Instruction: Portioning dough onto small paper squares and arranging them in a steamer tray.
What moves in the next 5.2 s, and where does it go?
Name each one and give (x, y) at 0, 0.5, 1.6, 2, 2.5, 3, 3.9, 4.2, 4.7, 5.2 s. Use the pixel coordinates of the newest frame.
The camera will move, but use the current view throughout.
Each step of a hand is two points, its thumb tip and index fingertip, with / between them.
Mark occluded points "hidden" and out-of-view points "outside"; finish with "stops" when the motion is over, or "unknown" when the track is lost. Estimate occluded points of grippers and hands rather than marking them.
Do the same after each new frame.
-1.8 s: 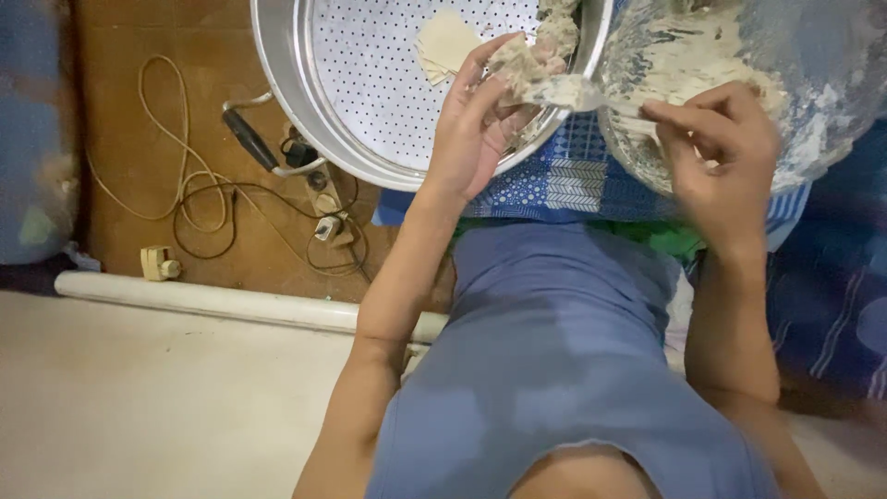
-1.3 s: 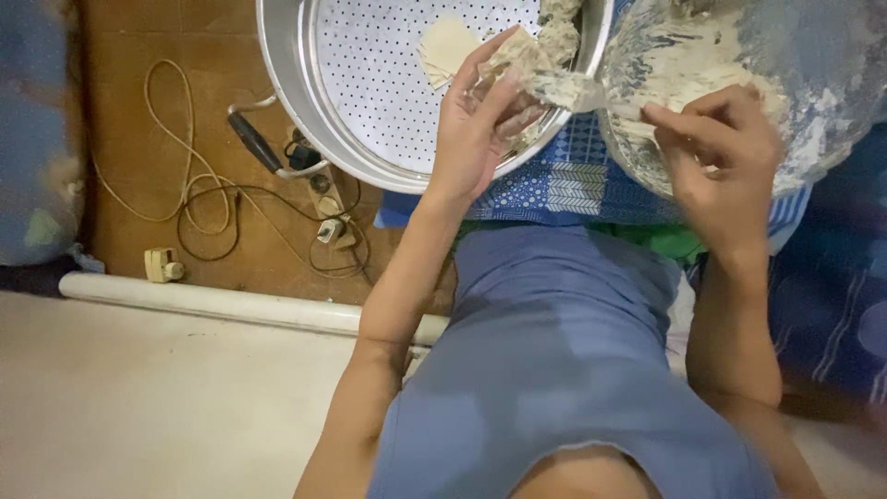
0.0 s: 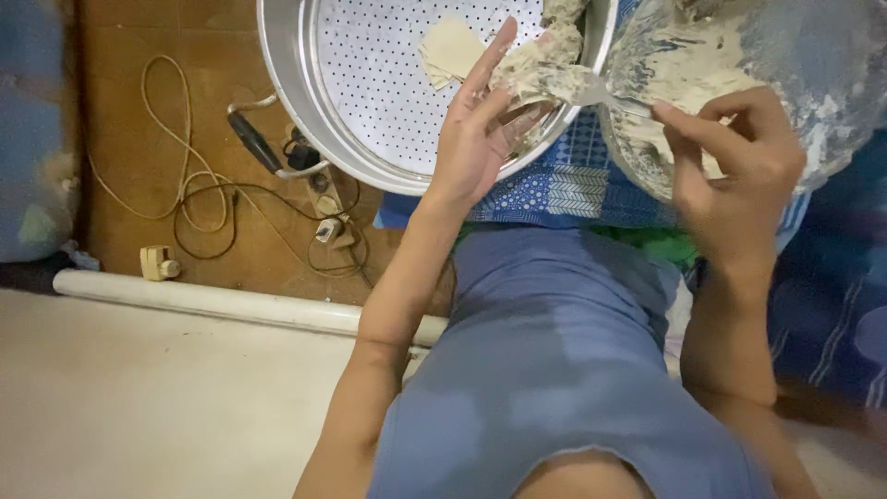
metal fork: (613, 98) (586, 119) (555, 113) (592, 118) (602, 108) (659, 82) (716, 131) (720, 130) (643, 101) (601, 120)
paper square topped with dough: (521, 75) (521, 74) (507, 75) (509, 71) (501, 70) (502, 78) (526, 98) (533, 102) (526, 89) (515, 89)
left hand: (511, 88)/(509, 29) (508, 84)/(505, 28) (483, 73)/(513, 33) (477, 65)/(510, 29) (480, 77)/(478, 25) (477, 78)/(489, 37) (514, 104)/(508, 37) (522, 97)/(533, 41) (509, 92)/(511, 26) (473, 86)/(515, 40)
right hand: (670, 113)/(662, 107) (641, 130)/(626, 122) (616, 135)/(591, 123) (646, 141)/(633, 129) (657, 129)/(644, 118) (704, 107)/(695, 98) (718, 117)/(750, 138) (716, 125)/(742, 127) (698, 129)/(681, 119) (640, 131)/(636, 124)

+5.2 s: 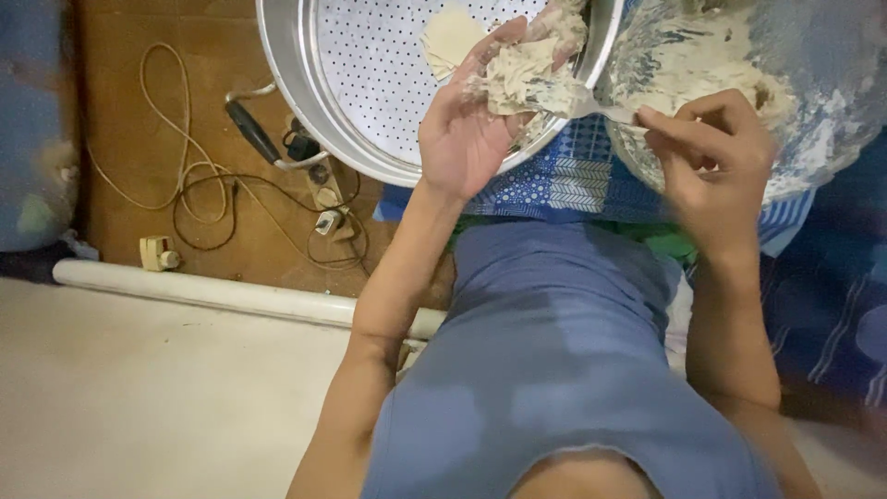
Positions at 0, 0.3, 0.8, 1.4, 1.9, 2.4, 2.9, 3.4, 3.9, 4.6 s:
metal fork: (606, 109) (605, 108) (665, 78) (610, 117) (601, 113) (622, 110) (654, 94) (665, 90) (759, 107) (709, 108)
paper square topped with dough: (518, 76) (517, 75) (507, 66) (506, 67) (504, 70) (511, 69) (538, 59) (536, 59) (536, 100) (546, 103)
left hand: (475, 73)/(519, 25) (527, 90)/(519, 33) (514, 80)/(501, 25) (516, 88)/(476, 13) (503, 90)/(489, 7) (478, 56)/outside (499, 40)/outside (512, 37)/(507, 1) (527, 75)/(536, 35) (542, 93)/(543, 35)
right hand: (645, 122)/(642, 114) (649, 122)/(647, 113) (717, 109)/(705, 100) (661, 127)/(656, 121) (662, 127)/(642, 122) (677, 123)/(665, 117) (707, 116)/(694, 107) (719, 117)/(706, 104) (798, 120)/(798, 115) (736, 92)/(746, 119)

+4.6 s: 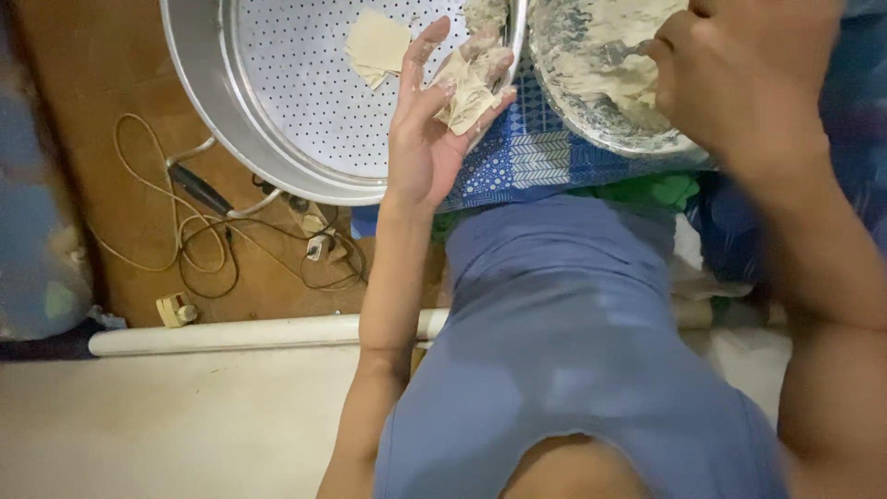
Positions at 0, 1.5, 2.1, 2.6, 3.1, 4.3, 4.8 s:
metal fork: (644, 53) (539, 84) (553, 67) (555, 62) (522, 84) (529, 81) (531, 78)
paper square topped with dough: (464, 94) (459, 101) (455, 94) (452, 93) (455, 91) (443, 82) (433, 76)
left hand: (454, 87)/(442, 27) (463, 89)/(450, 34) (455, 89)/(436, 30) (447, 84)/(434, 30) (443, 78)/(441, 28) (407, 61)/(441, 34) (405, 61)/(411, 18)
right hand: (668, 28)/(686, 55) (585, 81)/(573, 76) (610, 66)/(593, 59) (616, 58)/(596, 49) (568, 85)/(555, 78) (579, 91)/(564, 79) (583, 96)/(566, 81)

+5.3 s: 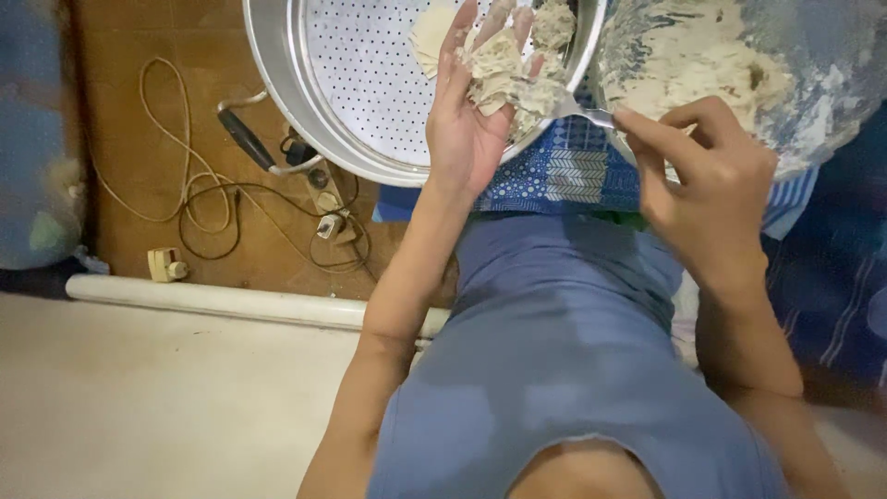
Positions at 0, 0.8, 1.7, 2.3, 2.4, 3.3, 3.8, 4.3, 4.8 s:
metal fork: (585, 112) (648, 80) (741, 123) (707, 115) (705, 115) (606, 83) (605, 92) (643, 82) (644, 73)
paper square topped with dough: (496, 72) (497, 75) (523, 85) (531, 88) (531, 88) (524, 86) (517, 85) (518, 73) (523, 72)
left hand: (467, 58)/(472, 9) (473, 64)/(500, 21) (519, 79)/(535, 34) (528, 83)/(545, 34) (527, 84)/(545, 34) (507, 62)/(540, 28) (529, 74)/(529, 37) (516, 66)/(511, 27) (521, 66)/(506, 10)
right hand: (636, 122)/(623, 113) (695, 97)/(683, 79) (755, 111)/(778, 115) (722, 105)/(742, 107) (716, 102)/(743, 101) (659, 96)/(650, 81) (658, 108)/(650, 87) (696, 99)/(691, 84) (695, 97)/(685, 83)

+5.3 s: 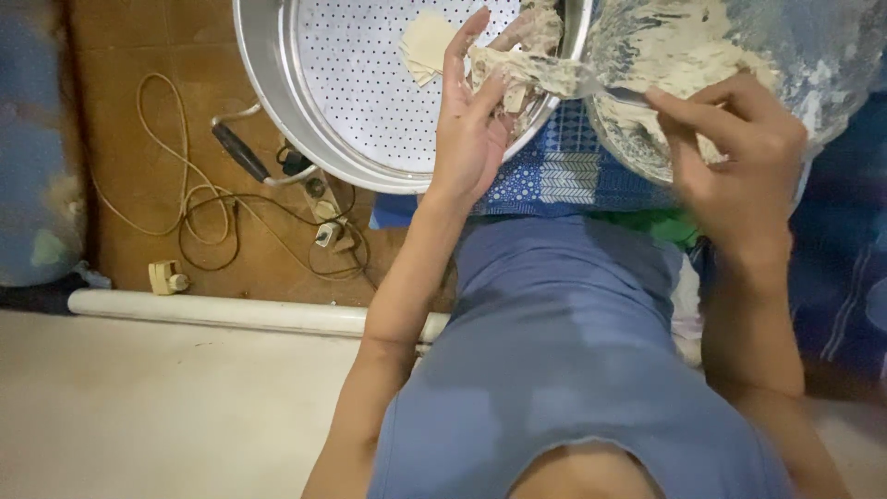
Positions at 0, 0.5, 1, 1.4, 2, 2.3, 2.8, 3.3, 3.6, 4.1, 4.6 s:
metal fork: (610, 90) (601, 92) (581, 96) (595, 96) (598, 97) (596, 99) (620, 93) (614, 102) (731, 64) (724, 120) (694, 121)
left hand: (506, 73)/(482, 19) (498, 69)/(479, 20) (501, 73)/(484, 18) (502, 76)/(489, 21) (498, 82)/(488, 22) (496, 79)/(491, 24) (484, 79)/(481, 27) (455, 70)/(488, 35) (481, 72)/(477, 29) (498, 82)/(497, 31) (503, 85)/(502, 31)
right hand: (661, 107)/(651, 95) (652, 109)/(640, 96) (640, 113)/(625, 100) (651, 112)/(635, 98) (647, 114)/(637, 105) (639, 116)/(631, 104) (659, 111)/(656, 105) (664, 110)/(656, 101) (781, 92)/(768, 82) (739, 112)/(759, 126) (695, 109)/(727, 112)

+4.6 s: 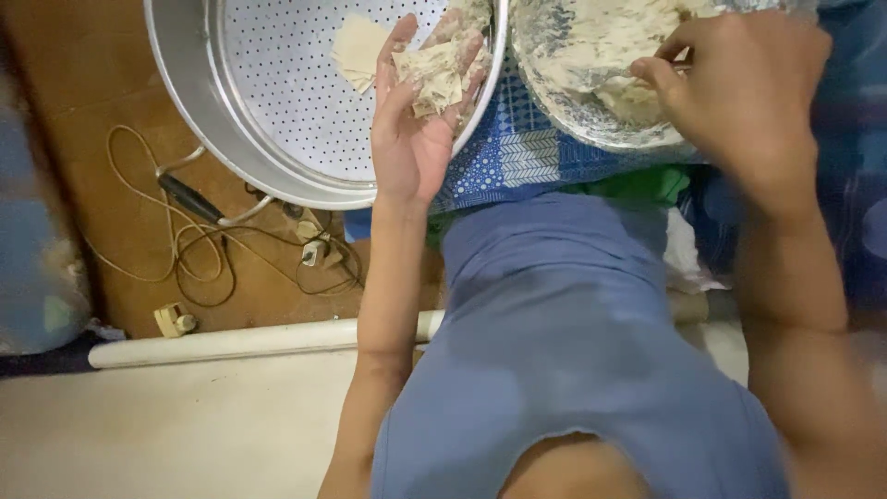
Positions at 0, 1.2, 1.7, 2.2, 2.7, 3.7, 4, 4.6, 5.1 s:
metal fork: (640, 73) (496, 87) (503, 101) (555, 55) (512, 88) (514, 71) (544, 52) (517, 102) (524, 97)
paper square topped with dough: (430, 79) (416, 71) (410, 67) (395, 65) (403, 66) (410, 77) (414, 77) stops
left hand: (423, 80)/(412, 23) (414, 69)/(396, 24) (419, 76)/(385, 32) (405, 71)/(375, 30) (414, 74)/(373, 24) (424, 85)/(386, 20) (432, 86)/(388, 18) (421, 83)/(379, 17) (391, 75)/(391, 18)
right hand: (638, 62)/(673, 58) (554, 99)/(526, 89) (552, 121)/(536, 101) (604, 92)/(584, 84) (567, 100)/(546, 96) (576, 85)/(553, 81) (600, 70)/(578, 66) (577, 106)/(553, 104) (594, 104)/(560, 101)

